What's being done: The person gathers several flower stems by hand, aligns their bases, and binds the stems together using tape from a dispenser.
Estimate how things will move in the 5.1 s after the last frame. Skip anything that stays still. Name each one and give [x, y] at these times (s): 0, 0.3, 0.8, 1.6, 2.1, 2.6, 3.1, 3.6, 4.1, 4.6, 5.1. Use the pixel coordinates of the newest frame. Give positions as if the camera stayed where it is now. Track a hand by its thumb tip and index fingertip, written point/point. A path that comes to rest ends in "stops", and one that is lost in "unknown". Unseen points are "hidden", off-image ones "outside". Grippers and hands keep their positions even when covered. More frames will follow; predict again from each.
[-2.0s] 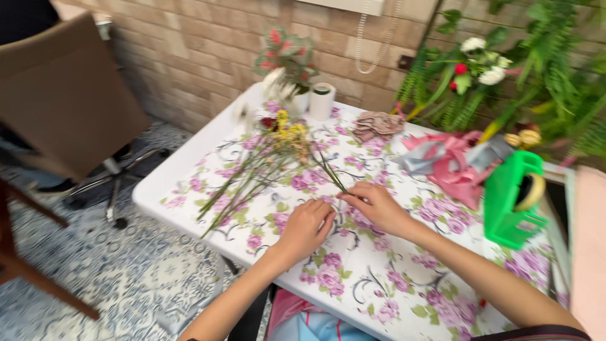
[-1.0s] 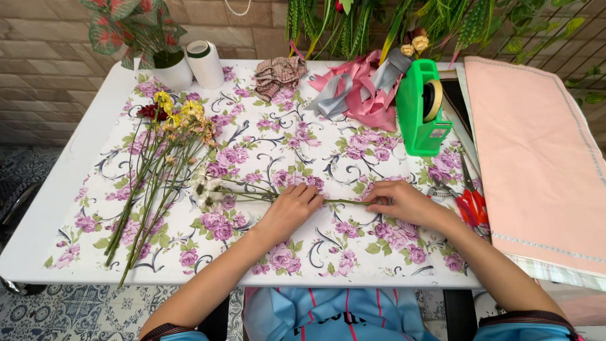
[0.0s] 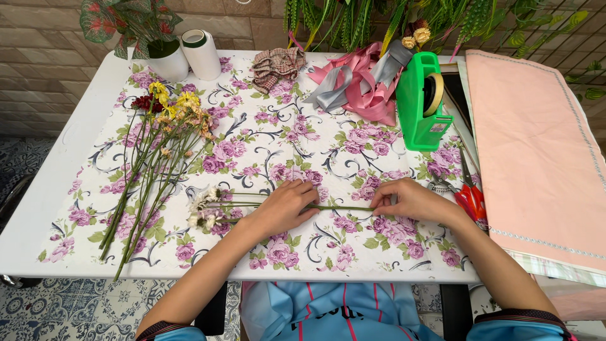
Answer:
white flower stem: [258, 203] [254, 203] [254, 203] [264, 216] [264, 216] [264, 216] [264, 216] [264, 216] [264, 216] [264, 216] [261, 205]
peach flower stem: [159, 178] [159, 178] [159, 178] [159, 178] [159, 178] [139, 173] [131, 173] [155, 144] [269, 147] [268, 179] [268, 188]
left hand: [316, 210]/[314, 204] [315, 210]/[313, 206] [314, 207]/[313, 205] [194, 184]/[192, 181] [132, 226]/[125, 225] [117, 226]/[115, 224] [123, 218]/[119, 218] [197, 175]/[190, 178] [300, 163]/[296, 156] [306, 193]/[308, 187] [324, 207]/[320, 198]
right hand: [375, 217]/[373, 211] [373, 214]/[375, 212] [375, 216]/[376, 212] [232, 193]/[232, 189] [137, 213]/[141, 208] [129, 217]/[134, 210] [111, 188]/[106, 188] [206, 204]/[199, 179] [349, 164]/[342, 163] [357, 192]/[352, 186] [369, 217]/[370, 199]

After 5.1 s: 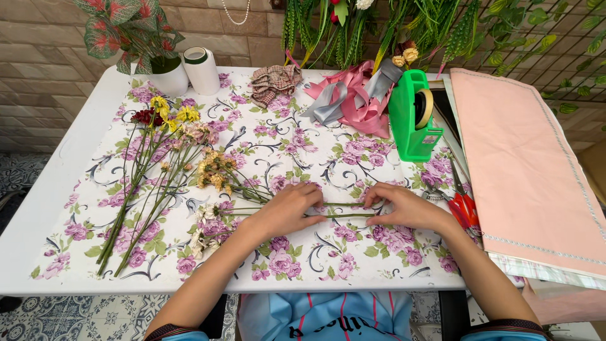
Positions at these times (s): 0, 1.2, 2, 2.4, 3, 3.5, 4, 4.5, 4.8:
white flower stem: [260, 215] [263, 213] [263, 211] [261, 214] [258, 218] [269, 228] [275, 226] stops
peach flower stem: [267, 198] [271, 203] [271, 200] [258, 204] [241, 213] [253, 214] [253, 204] [259, 204] [265, 201]
left hand: [323, 215]/[318, 207] [324, 219]/[322, 210] [324, 213]/[324, 208] [325, 214]/[321, 209] [309, 201]/[309, 196] [274, 207]/[278, 206] [269, 212]/[270, 205] [275, 200]/[281, 195] [279, 196]/[280, 192]
right hand: [366, 224]/[366, 207] [372, 220]/[372, 212] [376, 210]/[377, 209] [371, 213]/[372, 211] [349, 212]/[348, 208] [356, 210]/[354, 207] [362, 203]/[358, 200] [360, 208]/[358, 203] [367, 212]/[363, 203]

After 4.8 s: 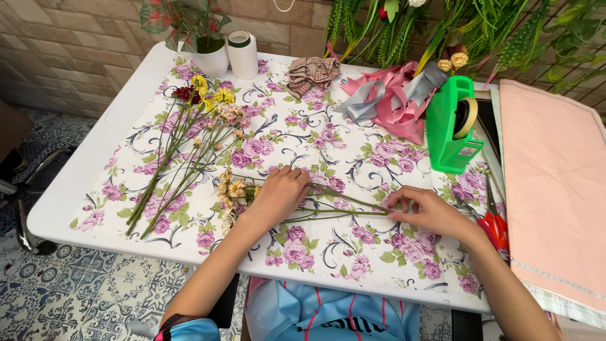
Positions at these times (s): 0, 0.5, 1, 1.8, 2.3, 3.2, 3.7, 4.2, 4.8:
pale pink flower stem: [191, 166] [191, 166] [191, 166] [188, 163] [183, 147] [296, 127] [309, 167] [296, 171] [304, 174]
left hand: [303, 187]/[305, 183] [308, 184]/[304, 181] [215, 172]/[208, 171] [162, 207]/[161, 204] [154, 208]/[153, 202] [307, 177]/[306, 173] [343, 188]/[355, 171] [328, 183]/[337, 172] [358, 216]/[360, 188]
right hand: [391, 215]/[388, 206] [381, 213]/[378, 205] [252, 179]/[253, 175] [160, 197]/[172, 201] [159, 199]/[163, 203] [345, 171]/[335, 172] [376, 188]/[364, 195] [388, 195]/[380, 186] [395, 209]/[388, 195]

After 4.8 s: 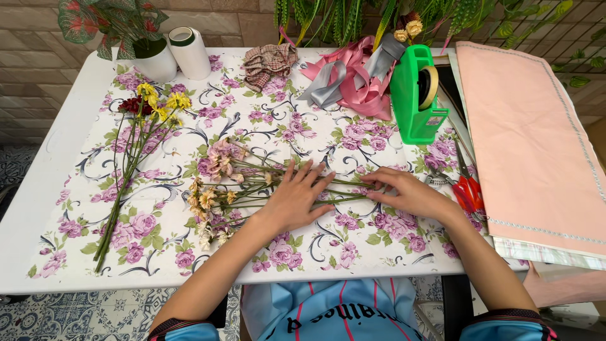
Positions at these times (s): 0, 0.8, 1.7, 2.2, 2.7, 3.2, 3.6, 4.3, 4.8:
left hand: [334, 207]/[333, 177] [324, 203]/[342, 187] [322, 196]/[342, 183] [324, 195]/[342, 185] [329, 191]/[343, 186] [330, 191]/[342, 187] [329, 193]/[342, 187] [329, 189]/[343, 183] [329, 190]/[340, 188]
right hand: [370, 193]/[361, 180] [376, 191]/[375, 184] [378, 187]/[374, 182] [374, 190]/[368, 181] [368, 187]/[364, 186] stops

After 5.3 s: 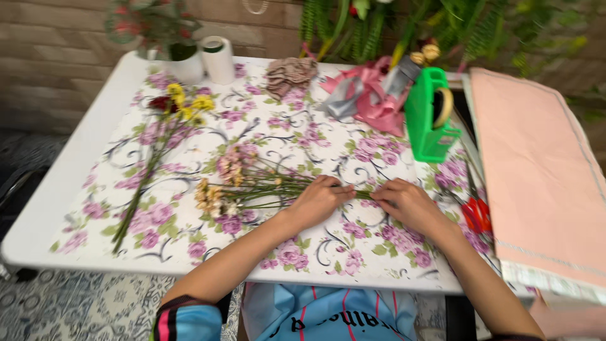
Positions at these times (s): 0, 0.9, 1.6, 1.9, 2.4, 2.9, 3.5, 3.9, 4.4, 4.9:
white flower stem: [276, 203] [270, 217] [270, 217] [270, 217] [270, 217] [270, 217] [270, 217] [270, 217] [270, 217] [270, 208]
peach flower stem: [272, 193] [259, 204] [259, 204] [259, 204] [259, 204] [259, 204] [259, 204] [259, 204] [259, 204] [263, 198]
pale pink flower stem: [284, 178] [256, 189] [256, 189] [256, 189] [256, 189] [256, 189] [256, 189] [256, 189] [256, 189] [277, 185]
yellow flower stem: [156, 152] [156, 152] [150, 148] [140, 137] [134, 124] [221, 131] [293, 148] [284, 150] [284, 167] [285, 171]
left hand: [343, 200]/[351, 197] [222, 163]/[224, 165] [120, 202]/[116, 200] [105, 207]/[104, 205] [132, 199]/[135, 199] [259, 169]/[270, 159] [338, 174]/[335, 176] [318, 169]/[320, 170] [312, 180]/[319, 176] [341, 198]/[339, 186]
right hand: [379, 206]/[374, 202] [312, 188]/[307, 178] [146, 202]/[144, 197] [110, 200]/[121, 190] [133, 173]/[139, 171] [285, 166]/[279, 166] [361, 186]/[351, 181] [364, 186]/[360, 178] [371, 192]/[365, 187] [373, 191]/[367, 188]

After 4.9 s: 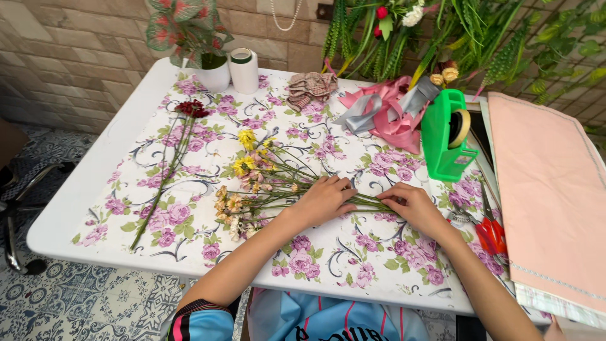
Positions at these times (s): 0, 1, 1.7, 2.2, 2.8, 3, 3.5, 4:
white flower stem: [284, 210] [293, 209] [295, 206] stops
peach flower stem: [278, 201] [285, 198] stops
pale pink flower stem: [295, 188] [308, 185] [310, 182] stops
left hand: [353, 206]/[352, 195] [354, 212]/[364, 206] stops
right hand: [385, 201]/[379, 198] [395, 211]/[391, 208] [396, 207]/[391, 208] [405, 205]/[394, 202] [387, 204]/[384, 201] [387, 204]/[389, 202] [390, 205]/[392, 203] [400, 201]/[398, 200]

